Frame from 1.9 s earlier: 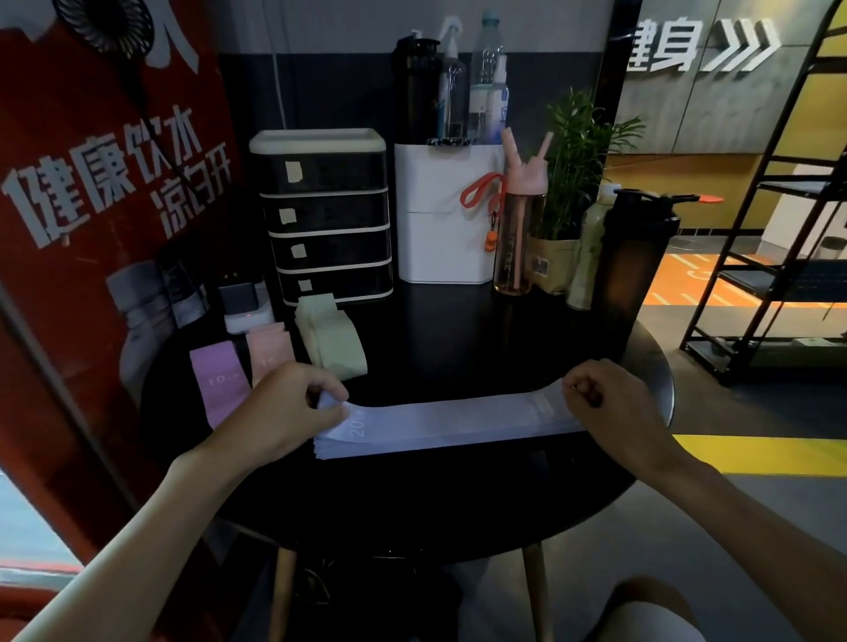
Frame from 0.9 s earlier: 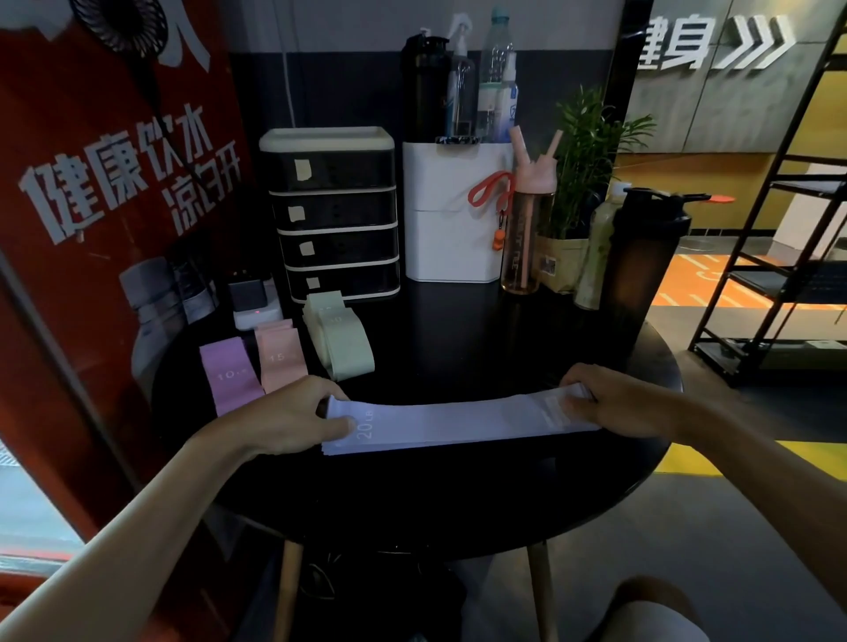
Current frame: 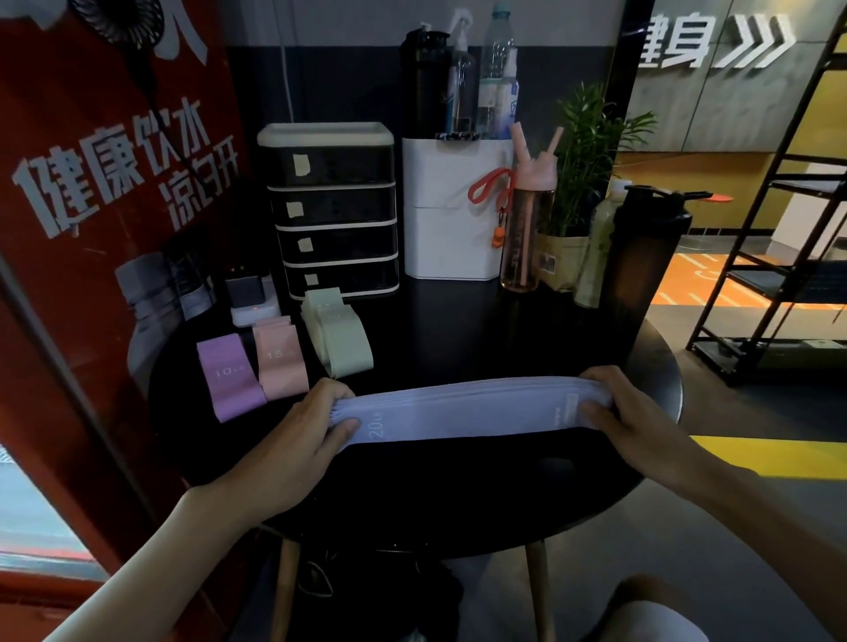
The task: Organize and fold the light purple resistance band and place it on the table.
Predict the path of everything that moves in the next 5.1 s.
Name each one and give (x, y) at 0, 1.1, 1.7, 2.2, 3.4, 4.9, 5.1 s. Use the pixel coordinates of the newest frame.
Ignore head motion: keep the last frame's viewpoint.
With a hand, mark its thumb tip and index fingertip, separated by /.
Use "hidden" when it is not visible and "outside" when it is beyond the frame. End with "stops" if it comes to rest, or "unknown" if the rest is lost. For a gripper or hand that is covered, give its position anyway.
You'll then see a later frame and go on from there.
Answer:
light purple resistance bands: (470, 408) (500, 371) (496, 290) (504, 288) (497, 389) (497, 398) (496, 399)
left hand: (356, 419)/(355, 412) (481, 260)/(487, 198) (500, 246)/(501, 247) (505, 271)/(493, 287) (484, 398)/(470, 373) (480, 403)/(486, 393) (485, 368)/(468, 358)
right hand: (584, 401)/(578, 383) (523, 314)/(504, 272) (505, 150)/(502, 152) (514, 158)/(525, 181) (496, 341)/(495, 345) (497, 365)/(496, 343) (495, 364)/(499, 343)

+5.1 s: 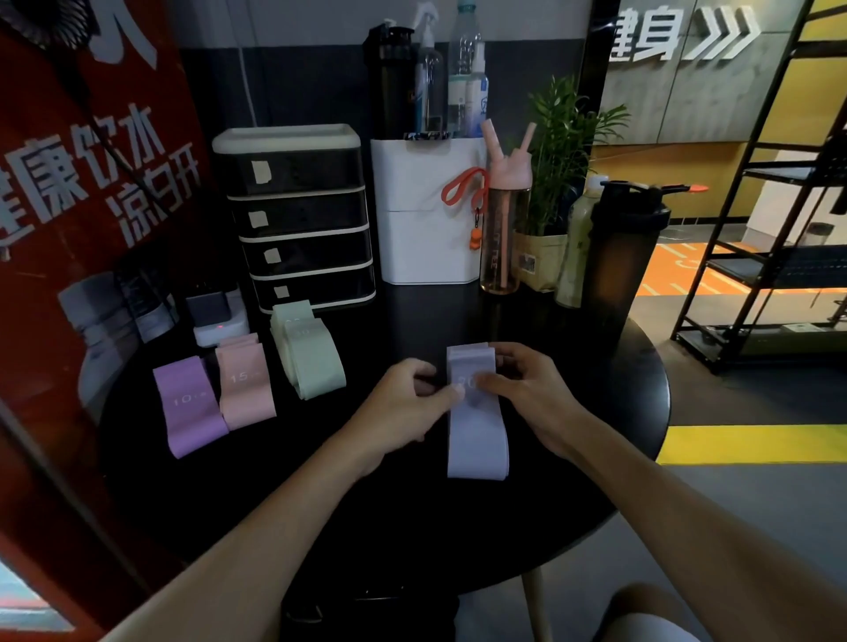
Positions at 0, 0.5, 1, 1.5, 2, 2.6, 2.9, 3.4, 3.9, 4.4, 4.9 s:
light purple resistance bands: (476, 414) (473, 414) (478, 412) (480, 411) (473, 398) (387, 312) (372, 328) (372, 341) (368, 344) stops
left hand: (462, 383)/(445, 371) (470, 374)/(445, 390) (477, 372)/(450, 388) (488, 370)/(463, 364) (482, 332)/(462, 297) (373, 254)/(367, 244) (361, 281)/(357, 273) (358, 302)/(356, 295) (361, 299)/(365, 294) (369, 319)/(369, 319) (367, 316)/(371, 314)
right hand: (474, 376)/(478, 352) (467, 385)/(472, 360) (473, 381)/(488, 344) (484, 383)/(500, 340) (477, 366)/(485, 318) (395, 325)/(395, 329) (384, 330)/(398, 319) (377, 329)/(389, 314) (368, 335)/(376, 315) stops

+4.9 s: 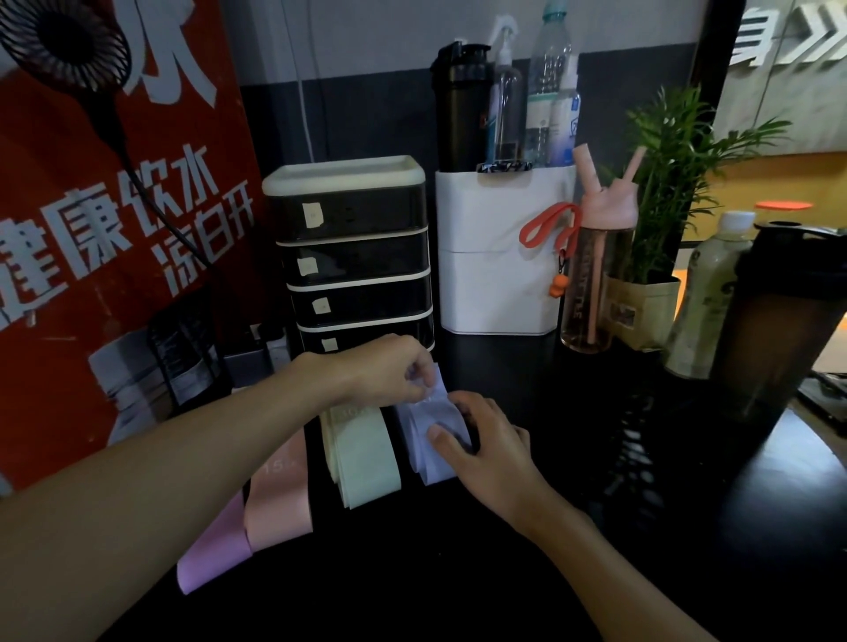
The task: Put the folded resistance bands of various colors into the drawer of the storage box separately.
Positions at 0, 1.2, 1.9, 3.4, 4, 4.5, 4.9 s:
four-drawer storage box with white frame: (355, 258) (357, 267) (349, 230) (604, 327) (594, 315) (600, 315) (605, 316)
dark translucent drawer with tape label: (349, 213) (349, 213) (339, 173) (620, 244) (604, 242) (607, 243) (612, 243)
left hand: (428, 389)/(433, 384) (340, 243)/(279, 206) (315, 201)/(254, 156) (543, 275)/(522, 264) (522, 257)/(488, 258) (527, 270)/(491, 240) (539, 291)/(523, 243)
right hand: (433, 422)/(444, 392) (373, 249)/(410, 205) (387, 203)/(420, 148) (736, 274)/(800, 215) (703, 261)/(739, 235) (724, 269)/(752, 236) (743, 273)/(764, 231)

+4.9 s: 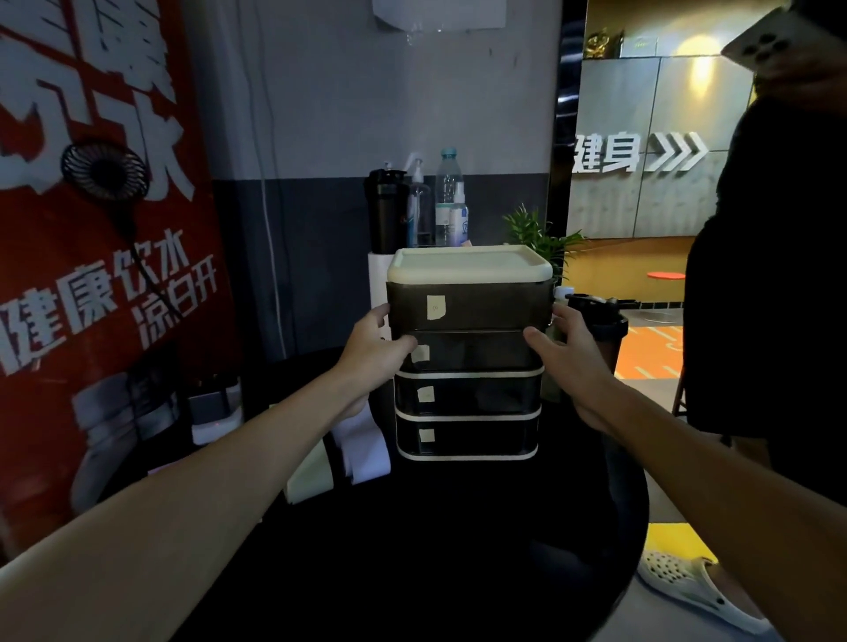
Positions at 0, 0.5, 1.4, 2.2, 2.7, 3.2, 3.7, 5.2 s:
bright purple 10 lb resistance bands: (174, 474) (174, 474) (174, 474) (179, 512) (119, 480) (376, 534) (454, 538) (395, 537)
left hand: (420, 337)/(413, 307) (372, 364)/(367, 348) (205, 436)/(209, 430) (183, 483)/(163, 484) (146, 446)/(140, 435) (341, 520)/(349, 486) (412, 537)/(418, 527) (350, 524)/(322, 505)
right hand: (530, 325)/(546, 301) (502, 387)/(501, 371) (216, 523)/(204, 524) (169, 580)/(166, 553) (147, 573)/(178, 504) (409, 545)/(424, 544) (485, 544)/(488, 518) (452, 516)/(452, 504)

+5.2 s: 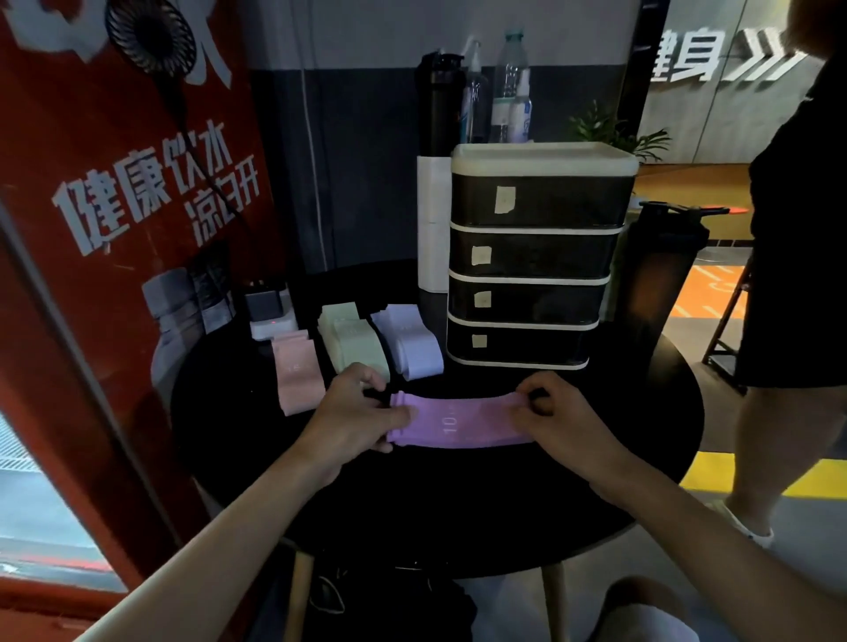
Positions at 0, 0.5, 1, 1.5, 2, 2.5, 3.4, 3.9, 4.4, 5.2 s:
dark translucent drawer with tape label: (540, 203) (540, 203) (537, 205) (538, 205) (550, 207) (558, 213) stops
bright purple 10 lb resistance bands: (459, 421) (529, 436) (531, 434) (531, 434) (531, 434) (531, 434) (534, 434) (530, 423) (564, 246) (561, 185)
left hand: (414, 408)/(387, 391) (482, 424)/(457, 399) (497, 229)/(463, 199) (487, 219)/(470, 179) (485, 234)/(482, 182) (451, 272)/(441, 238) (491, 420)/(484, 413) (491, 415)/(483, 408) (500, 253)/(509, 238) (518, 199)/(512, 190)
right hand: (510, 409)/(511, 398) (578, 428)/(593, 414) (604, 230)/(627, 210) (606, 234)/(642, 184) (625, 234)/(659, 187) (647, 265)/(680, 225) (571, 429)/(558, 421) (564, 421)/(554, 407) (613, 255)/(614, 235) (594, 195)/(599, 180)

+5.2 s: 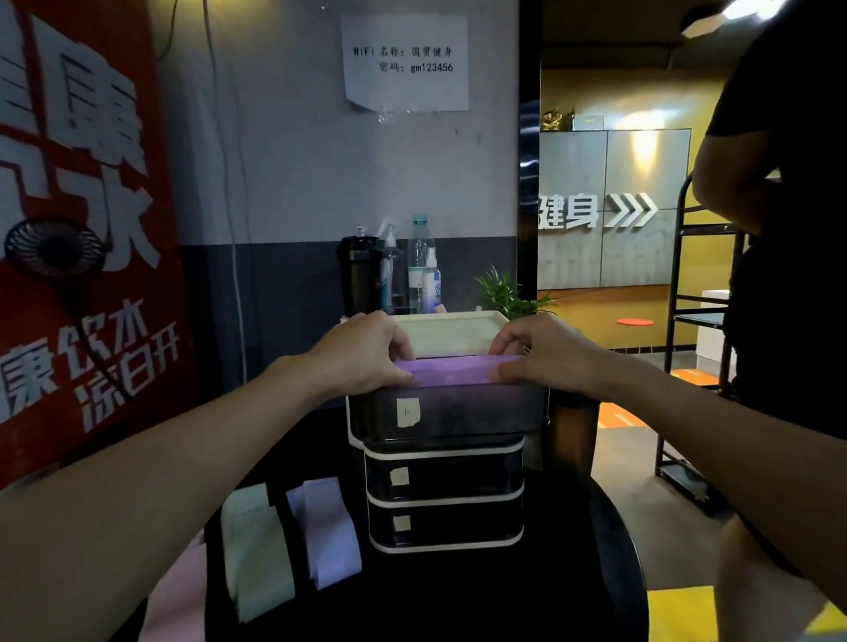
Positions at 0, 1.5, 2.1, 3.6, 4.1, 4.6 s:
dark translucent drawer with tape label: (447, 410) (442, 382) (439, 378) (420, 387) stops
left hand: (418, 382)/(411, 372) (413, 384)/(397, 348) (408, 377)/(395, 347) (160, 570)/(165, 541) (183, 570)/(178, 540) (183, 569)/(170, 543)
right hand: (487, 375)/(489, 361) (467, 382)/(483, 332) (465, 375)/(486, 335) outside/(153, 621) stops

